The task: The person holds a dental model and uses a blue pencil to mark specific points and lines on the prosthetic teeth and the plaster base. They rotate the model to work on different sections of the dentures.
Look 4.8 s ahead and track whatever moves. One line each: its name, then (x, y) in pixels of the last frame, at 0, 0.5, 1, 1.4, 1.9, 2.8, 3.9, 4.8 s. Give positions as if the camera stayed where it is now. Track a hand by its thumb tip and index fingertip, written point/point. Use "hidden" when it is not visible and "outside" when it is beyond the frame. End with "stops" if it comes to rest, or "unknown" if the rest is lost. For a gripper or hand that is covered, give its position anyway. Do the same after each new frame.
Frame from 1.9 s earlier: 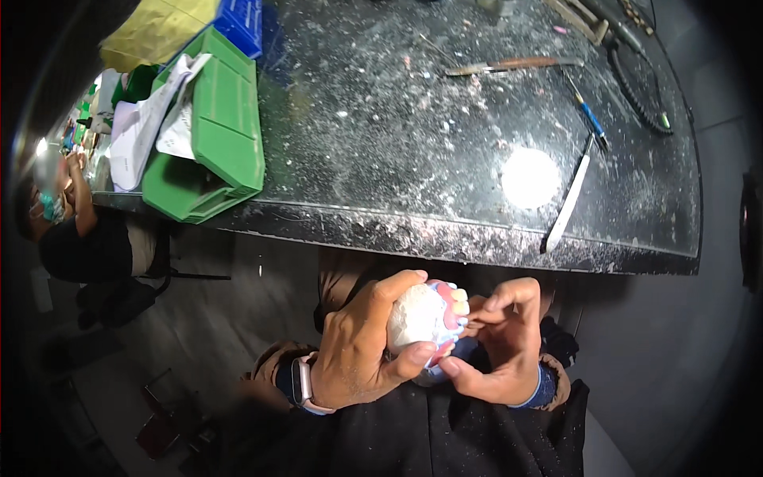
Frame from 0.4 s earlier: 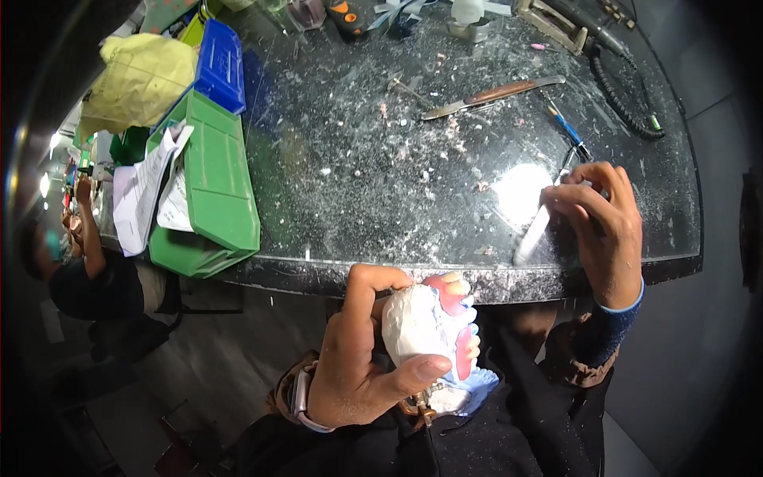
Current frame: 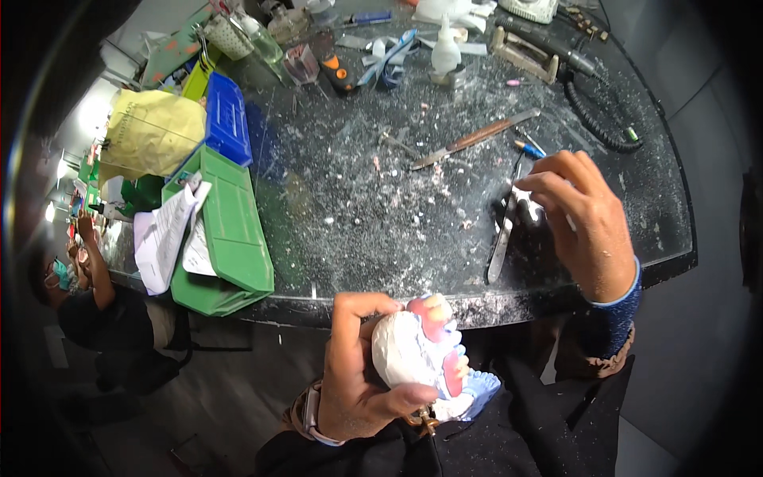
dental model with dentures on articulator: (423, 354) (408, 280) (405, 271) (429, 301) (454, 327) (454, 329) (456, 330) (458, 337)
blue pencil: (533, 151) (533, 151) (529, 154) (548, 148) (612, 277) (544, 362) (557, 352) (553, 310)
left hand: (435, 397)/(389, 302) (416, 284)/(373, 235) (427, 302)/(374, 231) (497, 367)/(418, 234) (519, 378)/(445, 263) (507, 322)/(438, 278) (499, 360)/(446, 263) (475, 413)/(470, 260)
right hand: (544, 198)/(534, 186) (551, 111)/(536, 92) (552, 177)/(563, 164) (577, 172)/(565, 151) (662, 305)/(642, 271) (522, 382)/(563, 364) (542, 375)/(579, 352) (559, 339)/(568, 318)

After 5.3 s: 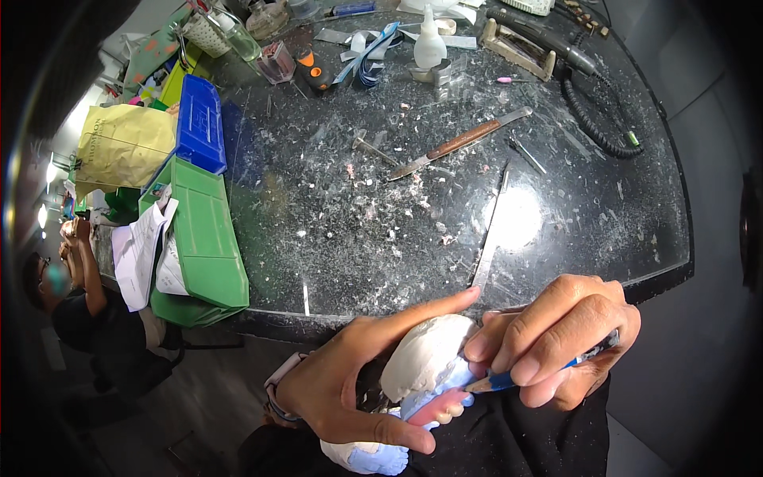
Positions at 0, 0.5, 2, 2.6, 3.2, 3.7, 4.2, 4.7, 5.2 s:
dental model with dentures on articulator: (427, 377) (428, 378) (441, 384) (442, 382) (445, 384) (454, 386) (447, 378) stops
blue pencil: (508, 379) (509, 382) (514, 423) (508, 417) (529, 416) (536, 419) (520, 420) (525, 410) (537, 408)
left hand: (437, 458)/(450, 299) (432, 458)/(453, 294) (437, 472)/(469, 309) (438, 464)/(466, 305) (445, 469)/(469, 296) (469, 457)/(462, 293) (476, 435)/(456, 273) (473, 434)/(456, 275) (476, 434)/(464, 276)
right hand: (519, 399)/(527, 375) (521, 405)/(530, 374) (504, 452)/(523, 435) (499, 445)/(519, 428) (516, 445)/(542, 425) (529, 446)/(556, 426) (510, 444)/(535, 429) (504, 440)/(532, 421) (513, 427)/(553, 414)

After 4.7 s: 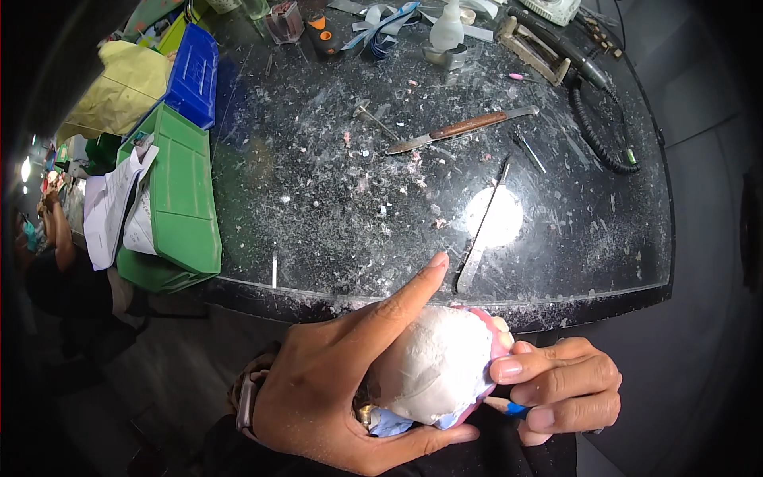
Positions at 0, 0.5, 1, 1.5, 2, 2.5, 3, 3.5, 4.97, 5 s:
dental model with dentures on articulator: (439, 367) (442, 368) (439, 366) (420, 361) (412, 353) (411, 350) (407, 350) (411, 354) stops
blue pencil: (516, 409) (530, 407) (596, 315) (549, 378) (423, 397) (423, 392) (416, 390) (508, 365) (457, 397) (447, 394)
left hand: (459, 431)/(461, 257) (462, 431)/(470, 259) (449, 441)/(475, 284) (381, 389)/(448, 300) (362, 356)/(437, 318) (361, 351)/(441, 310) (343, 354)/(439, 308) (352, 349)/(453, 316) (354, 332)/(440, 324) (354, 331)/(438, 325)
right hand: (491, 439)/(526, 420) (503, 425)/(546, 414) (606, 346)/(610, 307) (561, 410)/(580, 373) (426, 421)/(437, 409) (422, 424)/(431, 405) (421, 416)/(426, 405) (488, 374)/(516, 356) (457, 425)/(469, 402) (448, 424)/(457, 399)

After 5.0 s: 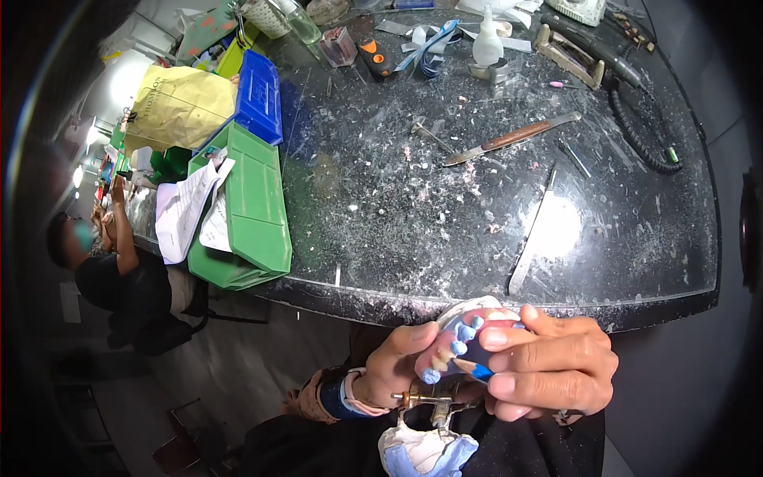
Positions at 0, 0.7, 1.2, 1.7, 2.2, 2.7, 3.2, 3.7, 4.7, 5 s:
dental model with dentures on articulator: (460, 352) (464, 352) (469, 352) (465, 351) (434, 365) (412, 403) (410, 423) (414, 419) (431, 400) (428, 400)
blue pencil: (482, 372) (490, 369) (536, 369) (613, 216) (608, 209) stops
left hand: (408, 323)/(485, 321) (421, 322)/(499, 318) (426, 319)/(506, 313) (400, 317)/(502, 323) (387, 374)/(449, 295) (363, 431)/(431, 354) (374, 447)/(435, 393) (380, 445)/(429, 381) (433, 439)/(415, 378) (429, 438)/(416, 377)
right hand: (483, 409)/(492, 381) (490, 403)/(498, 378) (524, 405)/(541, 375) (611, 231)/(623, 203) (457, 360)/(481, 322) (443, 391)/(460, 364) (442, 422)/(457, 400) (434, 424)/(454, 390) (449, 433)/(472, 375) (448, 431)/(476, 376)

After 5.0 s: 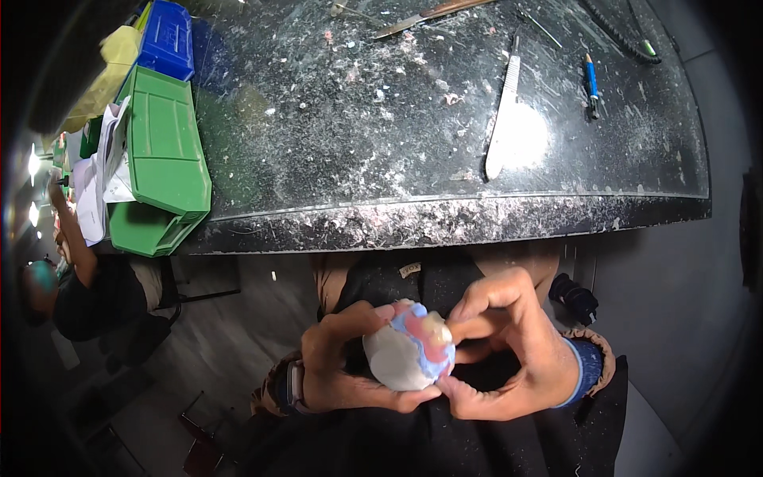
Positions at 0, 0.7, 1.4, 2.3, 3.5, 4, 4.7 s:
dental model with dentures on articulator: (409, 346) (439, 412) (434, 389) (435, 360) (403, 338) (402, 336) (440, 372)
left hand: (424, 392)/(387, 318) (433, 412)/(455, 402) (435, 406)/(432, 353) (428, 397)/(444, 332) (422, 364)/(394, 307) (418, 365)/(391, 306) (443, 421)/(450, 353)
right hand: (445, 384)/(467, 304) (455, 402)/(437, 371) (452, 390)/(447, 379) (459, 355)/(449, 325) (423, 361)/(430, 324) (426, 361)/(432, 325) (469, 397)/(473, 331)

